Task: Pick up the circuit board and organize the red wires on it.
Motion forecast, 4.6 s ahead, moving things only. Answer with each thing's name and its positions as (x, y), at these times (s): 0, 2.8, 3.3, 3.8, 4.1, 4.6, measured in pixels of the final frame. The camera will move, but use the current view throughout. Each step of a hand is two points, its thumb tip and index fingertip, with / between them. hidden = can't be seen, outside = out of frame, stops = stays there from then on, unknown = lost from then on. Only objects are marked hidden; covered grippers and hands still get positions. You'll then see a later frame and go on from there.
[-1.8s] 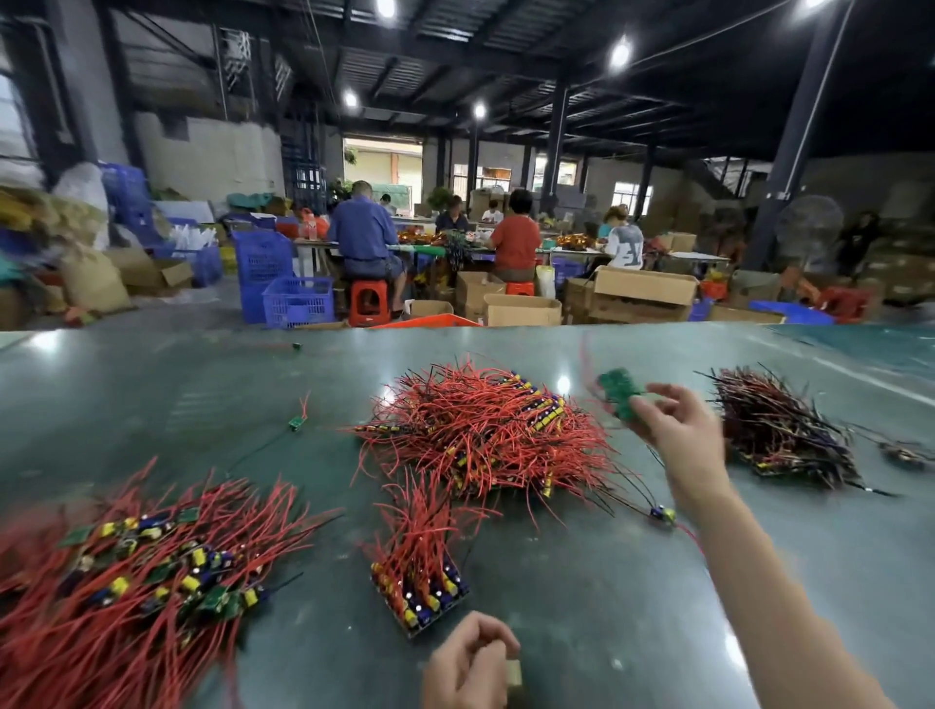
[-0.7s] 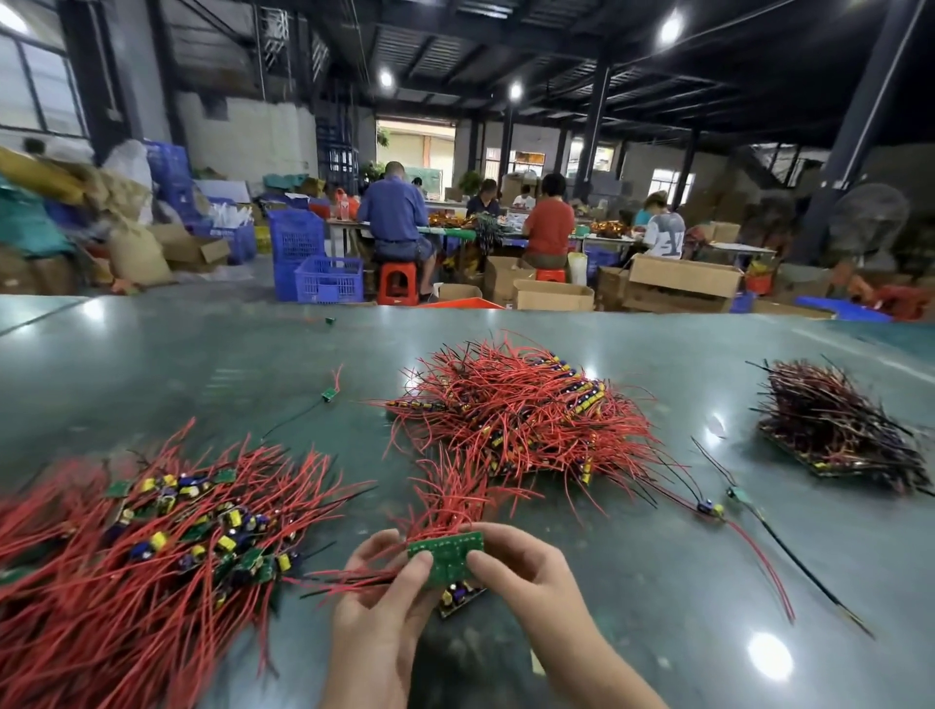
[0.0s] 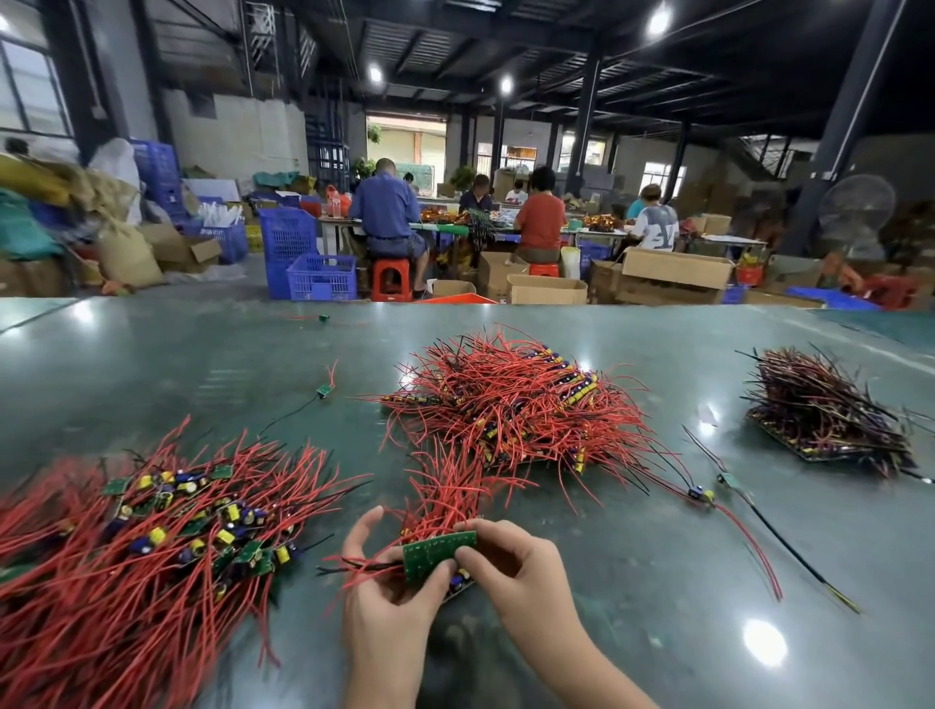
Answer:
small green circuit board with red wires: (463, 548) hidden hidden hidden (447, 557) (440, 564)
small green circuit board with red wires: (440, 554) (434, 479) stops
small green circuit board with red wires: (416, 560) (422, 491) stops

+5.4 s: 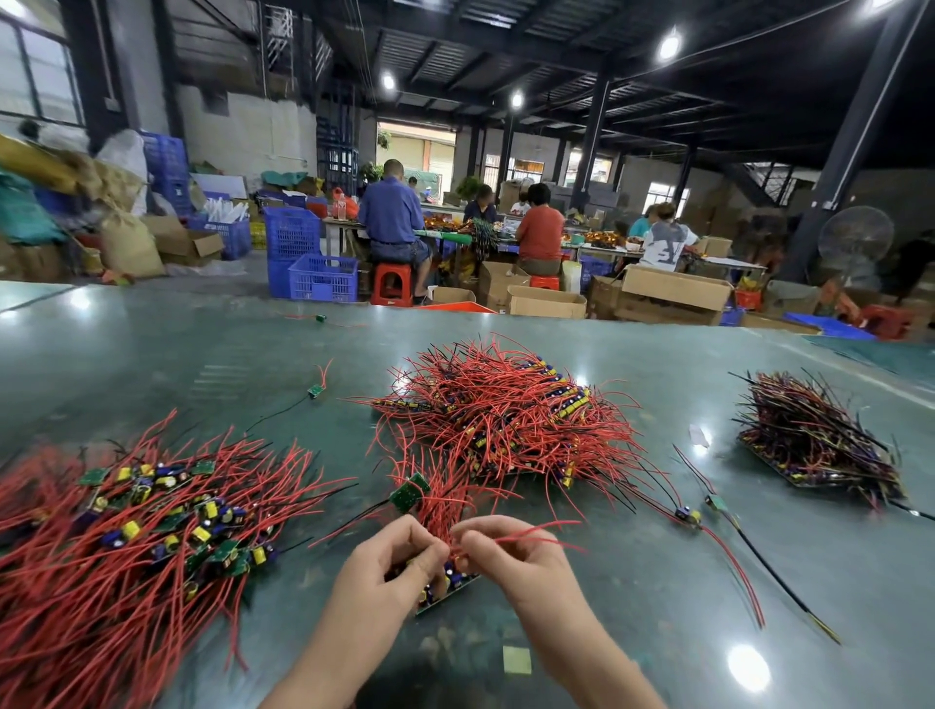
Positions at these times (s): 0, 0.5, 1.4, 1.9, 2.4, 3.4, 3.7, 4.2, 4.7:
small green circuit board with red wires: (413, 567) (406, 569) (393, 569) (377, 561) (432, 564) (418, 527) (511, 565) (480, 589) (451, 594)
left hand: (446, 546)/(443, 569) (446, 578)/(450, 562) (446, 579)/(437, 561) (425, 564)/(426, 542) (419, 566)/(436, 550) (407, 533)/(407, 521) (473, 597)/(484, 567) (472, 578)/(483, 580) (468, 560)/(478, 575)
right hand: (454, 540)/(446, 542) (457, 549)/(451, 549) (484, 552)/(484, 562) (509, 514)/(491, 522) (555, 477)/(527, 468) (457, 526)/(431, 559) (504, 501)/(484, 511) (471, 539)/(471, 534) (464, 530)/(463, 541)

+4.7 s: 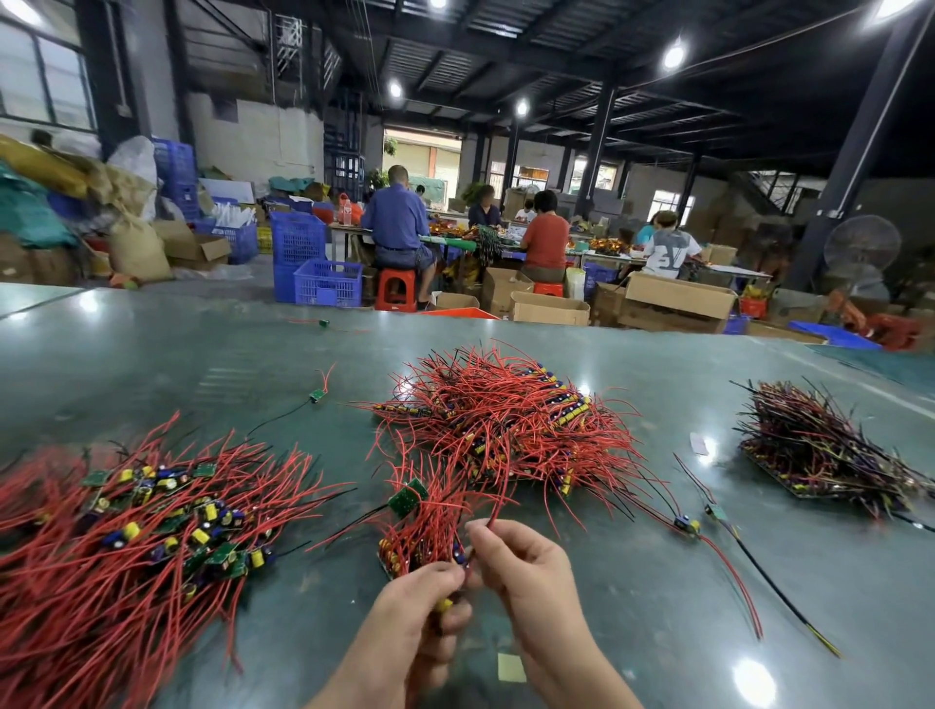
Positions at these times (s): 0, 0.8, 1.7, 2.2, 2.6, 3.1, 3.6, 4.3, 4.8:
small green circuit board with red wires: (446, 599) (437, 589) (418, 573) (346, 548) (297, 532) stops
small green circuit board with red wires: (415, 491) (415, 491) (415, 491) (415, 491) (424, 492) (472, 496) (482, 514) (463, 528) (459, 540)
small green circuit board with red wires: (402, 503) (402, 503) (402, 503) (402, 503) (412, 501) (457, 499) (467, 519) (442, 533) (439, 544)
left hand: (464, 567)/(475, 581) (460, 563)/(445, 603) (456, 569)/(436, 582) (303, 504)/(299, 459) (409, 499)/(401, 489) (445, 504)/(446, 495) (461, 560)/(470, 562) (450, 556)/(444, 533) (454, 575)/(461, 549)
right hand: (461, 536)/(459, 547) (526, 504)/(513, 501) (549, 489)/(534, 488) (523, 509)/(503, 508) (505, 515)/(486, 522) (481, 523)/(465, 498) (473, 533)/(473, 507) (453, 549)/(457, 520) (460, 554)/(446, 556)

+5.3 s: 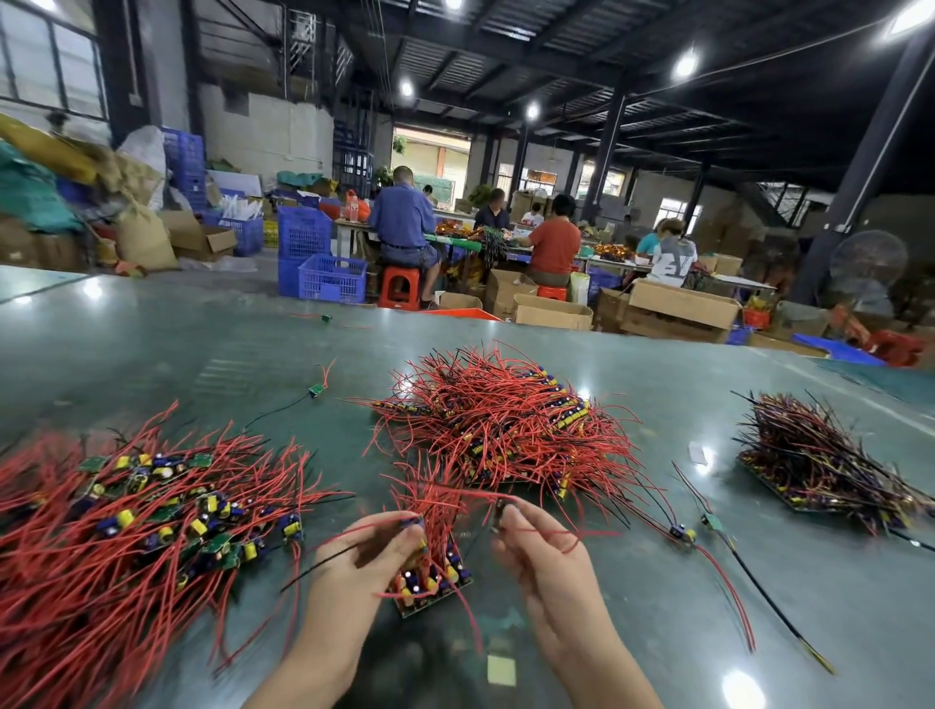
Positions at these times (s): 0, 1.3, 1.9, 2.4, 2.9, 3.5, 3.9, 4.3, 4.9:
small green circuit board with red wires: (505, 516) (453, 531) (456, 554) (456, 560) (455, 566) (469, 581) (471, 589) (443, 528) (461, 524)
small green circuit board with red wires: (411, 531) hidden hidden (340, 590) stops
left hand: (427, 551)/(427, 536) (465, 544)/(469, 563) (472, 574)/(482, 560) (467, 599)/(485, 570) (457, 552)/(483, 579) (467, 567)/(493, 597) (472, 576)/(495, 608) (447, 526)/(477, 529) (444, 561)/(468, 524)
right hand: (496, 522)/(492, 508) (481, 518)/(467, 504) (458, 538)/(455, 525) (466, 536)/(461, 527) (483, 529)/(479, 518) (529, 506)/(534, 497) (569, 492)/(572, 491) (568, 484)/(556, 475) (483, 511)/(448, 519)

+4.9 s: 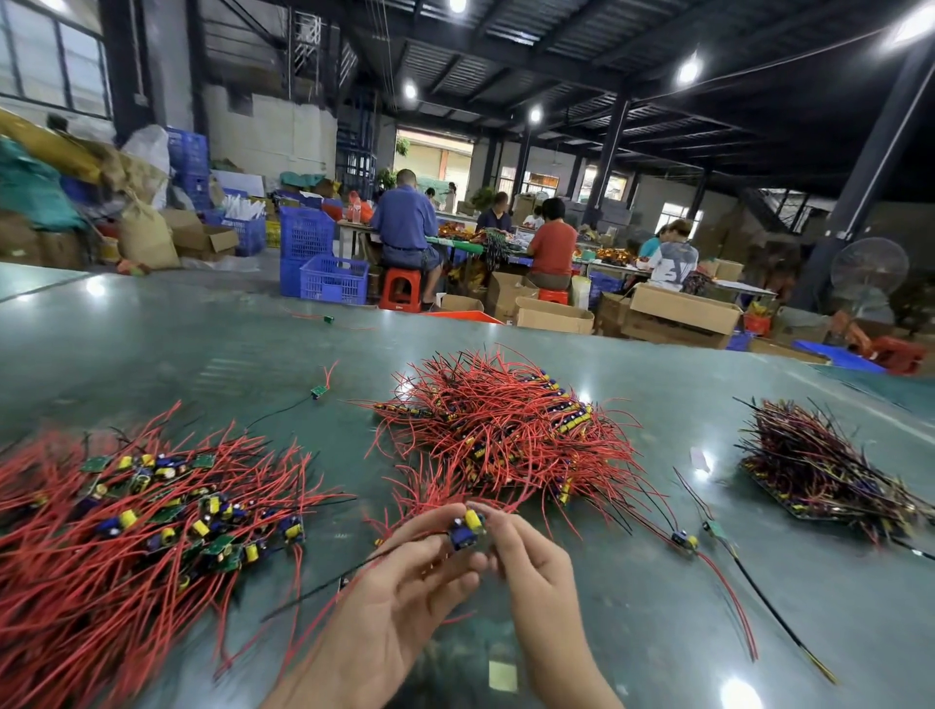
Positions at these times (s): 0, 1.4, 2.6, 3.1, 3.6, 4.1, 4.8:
small green circuit board with red wires: (466, 529) (432, 605) (258, 491) (193, 490) stops
small green circuit board with red wires: (343, 594) (343, 594) (343, 594) (349, 594) (432, 555) (448, 570) (446, 604)
left hand: (447, 566)/(472, 529) (463, 587)/(459, 620) (296, 467)/(285, 469) (380, 586)/(374, 560) (436, 579)/(433, 528) (453, 602)/(456, 563) (478, 574)/(463, 616)
right hand: (487, 516)/(452, 524) (523, 518)/(510, 521) (509, 522)/(498, 509) (504, 540)/(485, 527) (455, 549)/(448, 524) (463, 548)/(458, 549) (472, 540)/(469, 536)

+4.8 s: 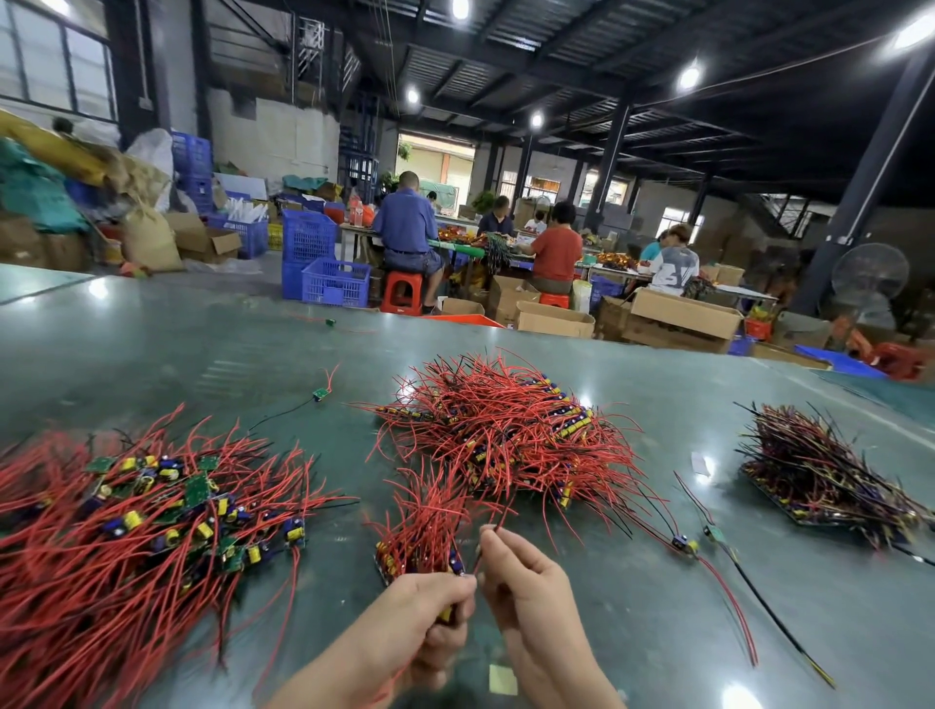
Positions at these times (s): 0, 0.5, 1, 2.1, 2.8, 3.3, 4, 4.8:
small green circuit board with red wires: (447, 607) (452, 619) (452, 630) (483, 560) (450, 585) (425, 581) (440, 599) (448, 618)
left hand: (478, 577)/(463, 619) (489, 601)/(465, 642) (498, 618)/(463, 651) (487, 621)/(492, 551) (457, 560)/(468, 607) (464, 567)/(452, 595) (464, 569)/(449, 569) (493, 614)/(495, 640)
right hand: (473, 544)/(470, 540) (521, 525)/(522, 515) (554, 510)/(560, 503) (489, 527)/(473, 516) (478, 542)/(469, 539) (486, 531)/(467, 531) (497, 531)/(484, 513) (552, 509)/(531, 523)

